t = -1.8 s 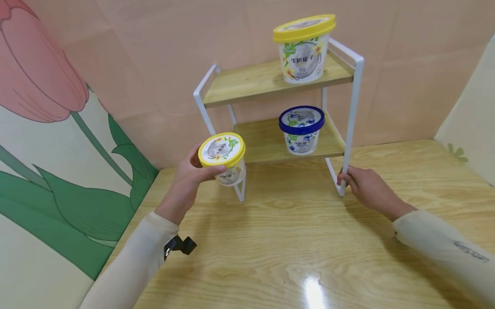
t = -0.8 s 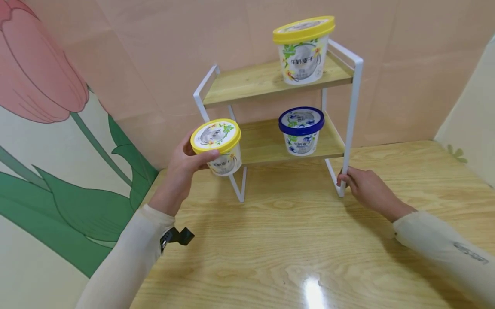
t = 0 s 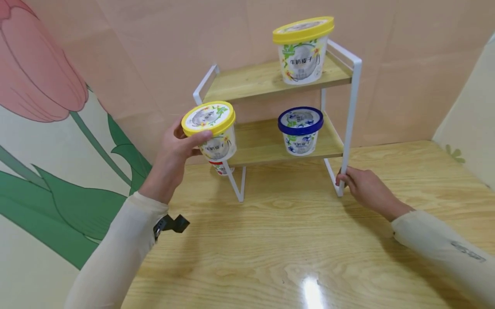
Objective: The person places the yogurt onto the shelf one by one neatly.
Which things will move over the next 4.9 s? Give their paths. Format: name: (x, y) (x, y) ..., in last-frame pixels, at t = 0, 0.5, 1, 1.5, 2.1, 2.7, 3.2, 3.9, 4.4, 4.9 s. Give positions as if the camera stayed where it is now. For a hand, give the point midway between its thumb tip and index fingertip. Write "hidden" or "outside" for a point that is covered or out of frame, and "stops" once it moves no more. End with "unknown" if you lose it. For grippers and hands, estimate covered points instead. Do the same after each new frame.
yellow-lidded yogurt cup: (212, 131) (209, 120) (211, 107) (208, 93) (215, 83) (224, 76) (228, 73) (236, 67) stops
left hand: (215, 122) (213, 109) (214, 95) (209, 78) (218, 70) (233, 65) (235, 57) (245, 51) (239, 50) (235, 54)

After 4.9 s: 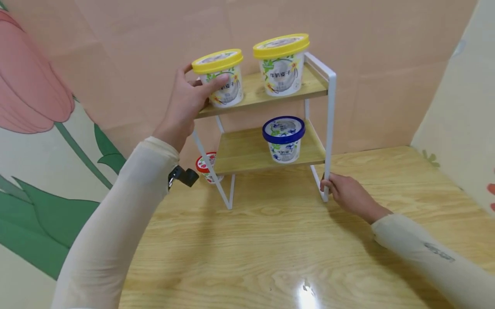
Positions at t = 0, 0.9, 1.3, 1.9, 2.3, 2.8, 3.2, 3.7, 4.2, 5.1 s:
left hand: (218, 67) (207, 131) (223, 182) (215, 187) (216, 181) (209, 169) (210, 165) (213, 163) stops

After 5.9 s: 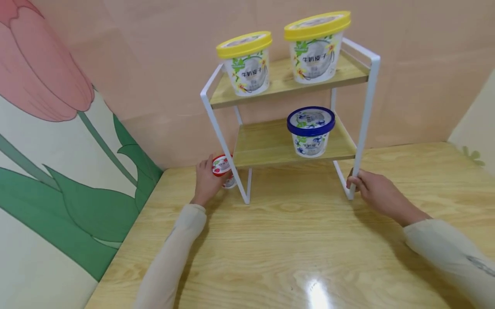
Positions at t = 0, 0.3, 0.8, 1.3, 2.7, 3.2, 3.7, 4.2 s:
red-lidded yogurt cup: (225, 171) (224, 174) (226, 185) (226, 191) (234, 208) (249, 208) stops
left hand: (231, 163) (231, 166) (232, 177) (234, 184) (243, 205) (258, 204) (255, 202) (252, 200)

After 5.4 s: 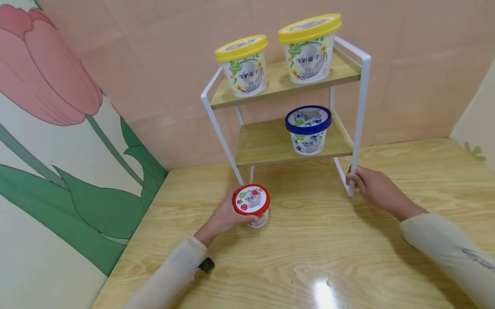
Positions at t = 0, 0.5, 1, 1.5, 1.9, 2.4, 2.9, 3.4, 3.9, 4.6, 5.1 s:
red-lidded yogurt cup: (253, 205) (252, 204) (252, 203) (251, 202) (248, 198) (244, 193) (241, 184) (241, 177) (244, 172) (245, 169) (248, 165)
left hand: (260, 201) (258, 201) (259, 199) (257, 197) (254, 193) (248, 188) (245, 179) (245, 171) (248, 167) (248, 163) (251, 159)

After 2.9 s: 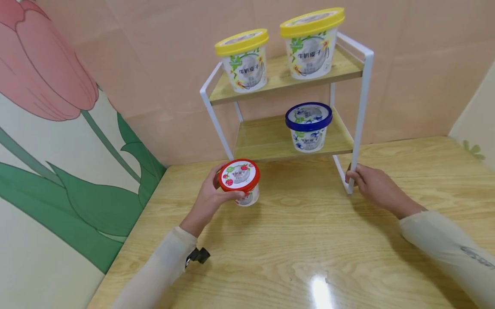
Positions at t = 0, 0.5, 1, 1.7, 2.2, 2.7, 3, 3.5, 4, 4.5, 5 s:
red-lidded yogurt cup: (241, 182) (240, 175) (244, 170) (244, 166) (248, 162) (250, 160) (249, 153) (252, 152) (254, 148) (256, 144) (259, 141)
left hand: (245, 177) (245, 168) (248, 164) (247, 160) (250, 156) (253, 154) (251, 148) (255, 148) (258, 146) (259, 138) (259, 132)

